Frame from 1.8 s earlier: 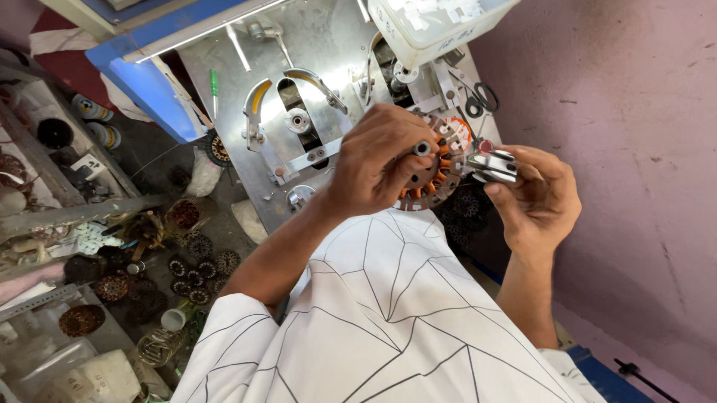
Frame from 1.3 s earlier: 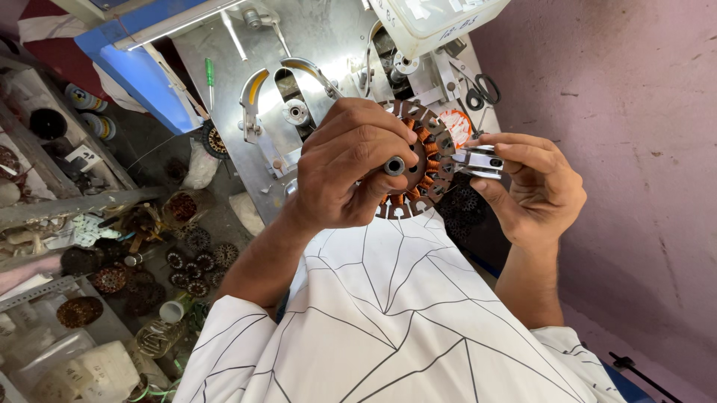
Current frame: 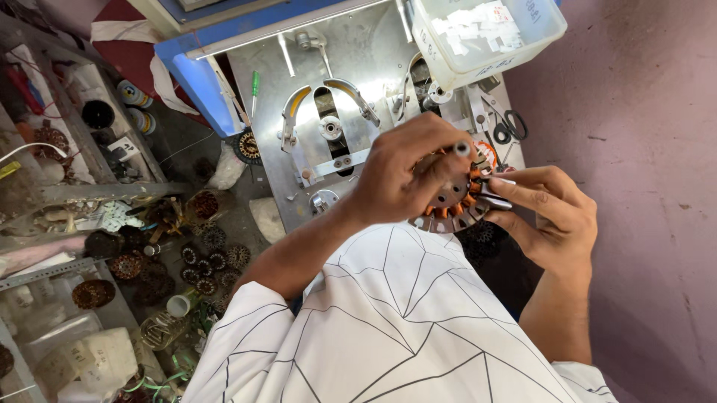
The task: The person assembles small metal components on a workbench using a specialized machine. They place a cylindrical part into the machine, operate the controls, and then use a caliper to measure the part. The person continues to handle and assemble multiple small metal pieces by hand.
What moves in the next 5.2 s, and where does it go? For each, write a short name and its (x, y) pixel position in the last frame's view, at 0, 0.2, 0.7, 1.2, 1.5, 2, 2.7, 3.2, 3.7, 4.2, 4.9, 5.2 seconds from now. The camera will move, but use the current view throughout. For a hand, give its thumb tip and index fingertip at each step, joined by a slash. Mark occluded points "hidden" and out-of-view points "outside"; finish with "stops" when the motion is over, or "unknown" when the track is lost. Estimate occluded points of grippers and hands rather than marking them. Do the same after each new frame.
copper-wound stator on shaft: (448, 190) (438, 174) (442, 174) (444, 180) (454, 185) (443, 187) (445, 177) stops
small forked metal block: (495, 191) (488, 177) (490, 179) (489, 184) (498, 187) (555, 177) (573, 172) outside hidden hidden hidden hidden
thin hex key: (359, 184) (359, 184) (359, 184) (359, 184) (359, 184) (359, 184) (359, 184) (359, 184) (359, 184) (359, 184) (356, 176) (346, 204)
left hand: (462, 160)/(470, 152) (442, 103)/(452, 119) (455, 103)/(461, 121) (461, 114)/(465, 129) (467, 120)/(474, 130) (459, 134)/(463, 139) (466, 185)/(469, 170) (410, 191)/(404, 160) (324, 226)/(309, 204) (319, 207)/(310, 187) (326, 224)/(308, 194) (347, 215)/(322, 185)
right hand: (483, 210)/(497, 176) (496, 186)/(486, 162) (496, 178)/(486, 162) (494, 184)/(487, 169) (502, 188)/(496, 171) (569, 176)/(569, 161) (584, 174)/(591, 158) outside unknown

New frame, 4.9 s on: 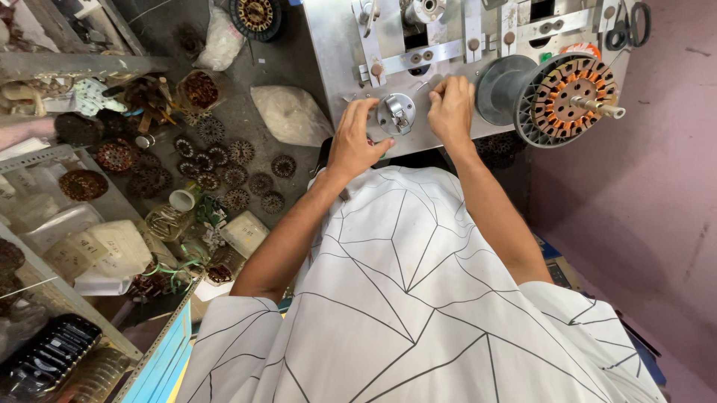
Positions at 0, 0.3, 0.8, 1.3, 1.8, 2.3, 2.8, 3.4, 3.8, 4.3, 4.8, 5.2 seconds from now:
cylindrical flanged metal fixture: (397, 111) (401, 119) (397, 122) (401, 128) (402, 119) (406, 118) (407, 119) (406, 126) (407, 123) (407, 116) stops
thin hex key: (426, 84) (423, 120) (417, 124) (422, 110) (440, 127) (425, 124) (426, 122) (427, 113) (428, 106) (439, 106) (429, 106) (425, 107)
left hand: (392, 142)/(376, 101) (417, 134)/(396, 92) (407, 132)/(393, 99) (404, 153)/(408, 115) (419, 124)/(395, 103) (418, 142)/(401, 101) (420, 137)/(399, 101) (409, 148)/(413, 107) (413, 146)/(409, 102) (416, 142)/(405, 100) stops
right hand: (433, 92)/(440, 89) (424, 123)/(421, 105) (418, 130)/(409, 115) (437, 112)/(419, 109) (439, 138)/(432, 121) (424, 128)/(420, 110) (425, 128)/(421, 112) (438, 132)/(421, 124) (440, 108)/(433, 99) (438, 108)/(443, 105) (422, 121)/(436, 92) (420, 112)/(420, 105)

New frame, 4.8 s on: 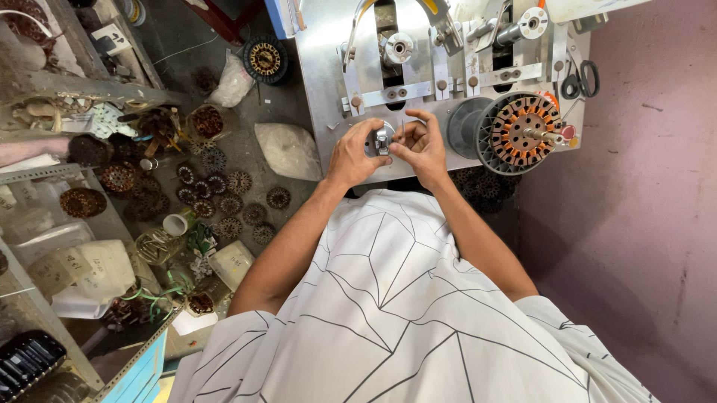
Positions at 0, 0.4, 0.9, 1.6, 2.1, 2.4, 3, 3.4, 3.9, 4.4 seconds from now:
thin hex key: (401, 133) (399, 134) (400, 132) (403, 125) (428, 122) (417, 127) (396, 132) (394, 118) stops
left hand: (390, 162)/(379, 125) (389, 161)/(378, 124) (389, 162)/(378, 124) (391, 164)/(382, 126) (391, 160)/(375, 132) (395, 142)/(366, 143) (387, 149)/(375, 116) stops
right hand: (394, 145)/(406, 120) (393, 138)/(393, 132) (390, 137)/(404, 124) (402, 130)/(398, 117) (427, 121)/(429, 119) (413, 126)/(417, 124) (393, 135)/(388, 122) (387, 123)/(396, 116) (385, 134)/(398, 105) (392, 126)/(395, 120)

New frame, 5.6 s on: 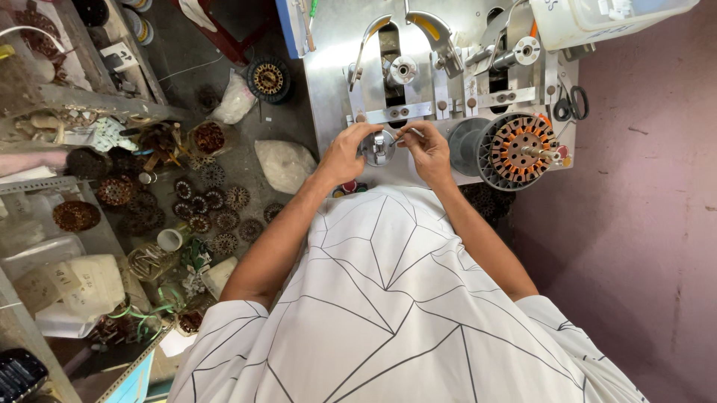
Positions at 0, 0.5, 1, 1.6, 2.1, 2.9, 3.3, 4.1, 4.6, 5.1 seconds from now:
cylindrical flanged metal fixture: (379, 147) (379, 148) (386, 151) (388, 151) (385, 151) (385, 154) (387, 157) (386, 159) (382, 157) (387, 161)
thin hex key: (408, 135) (443, 76) (426, 136) (416, 146) (419, 145) (416, 152) (415, 153) (416, 154) (423, 162) (449, 123)
left hand: (360, 157)/(379, 127) (367, 159)/(387, 132) (400, 165)/(375, 160) (395, 173)/(401, 136) (390, 173)/(390, 132) (377, 166)/(372, 143) (378, 164)/(371, 146) (381, 159)/(378, 149) (386, 154)/(384, 147) (403, 104)/(400, 98)
right hand: (406, 135)/(404, 129) (435, 78)/(437, 73) (427, 131)/(434, 130) (415, 150)/(419, 147) (413, 152)/(424, 136) (403, 161)/(405, 152) (402, 166)/(409, 153) (402, 168)/(406, 157) (410, 168)/(414, 158) (441, 121)/(441, 109)

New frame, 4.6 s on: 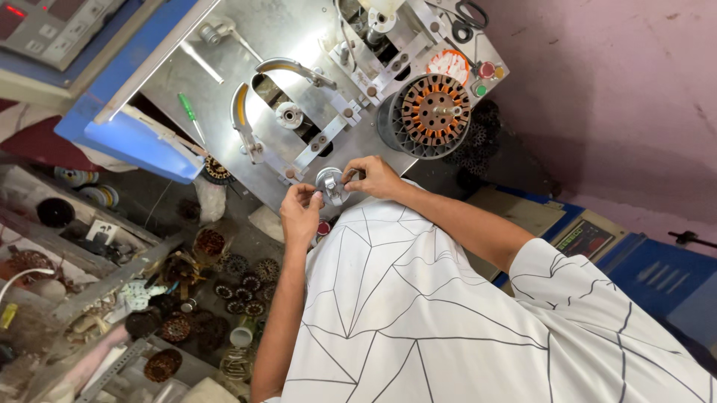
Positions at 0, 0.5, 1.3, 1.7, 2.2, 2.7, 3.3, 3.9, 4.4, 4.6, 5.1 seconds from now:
cylindrical flanged metal fixture: (330, 184) (337, 183) (337, 183) (334, 181) (306, 172) (288, 167) (284, 172) (332, 191) (328, 175) (326, 172) (331, 177)
thin hex key: (354, 177) (338, 142) (318, 166) (336, 162) (320, 183) (280, 213) (271, 212) (293, 210) (311, 207) (306, 209) (299, 212)
left hand: (318, 194)/(313, 188) (291, 155)/(286, 151) (289, 169)/(278, 148) (329, 215)/(310, 188) (257, 196)/(273, 186) (221, 204)/(255, 185) (214, 207)/(251, 186) (286, 192)/(307, 193) (280, 183)/(304, 179) (277, 183)/(299, 177) (284, 184)/(308, 183)
right hand: (347, 190)/(344, 179) (332, 145)/(322, 138) (311, 172)/(316, 158) (336, 169)/(325, 161) (332, 194)/(315, 182) (290, 224)/(275, 215) (281, 217)/(266, 214) (325, 224)/(293, 230) (308, 213)/(306, 210) (305, 213)/(301, 210) (300, 224)/(300, 211)

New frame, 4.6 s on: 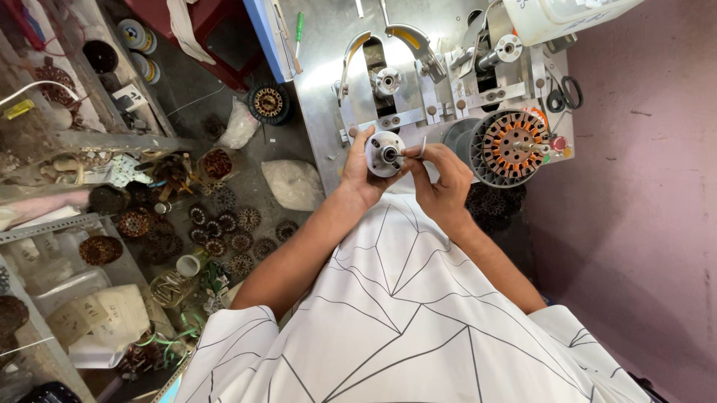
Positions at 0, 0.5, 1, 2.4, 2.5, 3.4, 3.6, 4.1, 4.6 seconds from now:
cylindrical flanged metal fixture: (385, 153) (388, 159) (387, 157) (396, 156) (396, 156) (416, 154) (416, 158) (416, 162) (405, 173)
thin hex key: (416, 152) (399, 155) (405, 144) hidden hidden (433, 178) (452, 167) (454, 163) (438, 176)
left hand: (368, 128)/(387, 135) (376, 131)/(395, 143) (377, 128)/(392, 146) (383, 127)/(400, 139) (385, 126)/(401, 138) (387, 127)/(381, 132) (394, 139)/(399, 136) (403, 167)/(404, 156) (391, 173)/(393, 159)
right hand: (410, 156)/(412, 150) (391, 166)/(402, 154) (390, 172)/(405, 138) (401, 167)/(408, 145) (393, 166)/(399, 143) (417, 167)/(432, 152) (430, 159)/(440, 148) (433, 162)/(438, 152) (415, 173)/(425, 160)

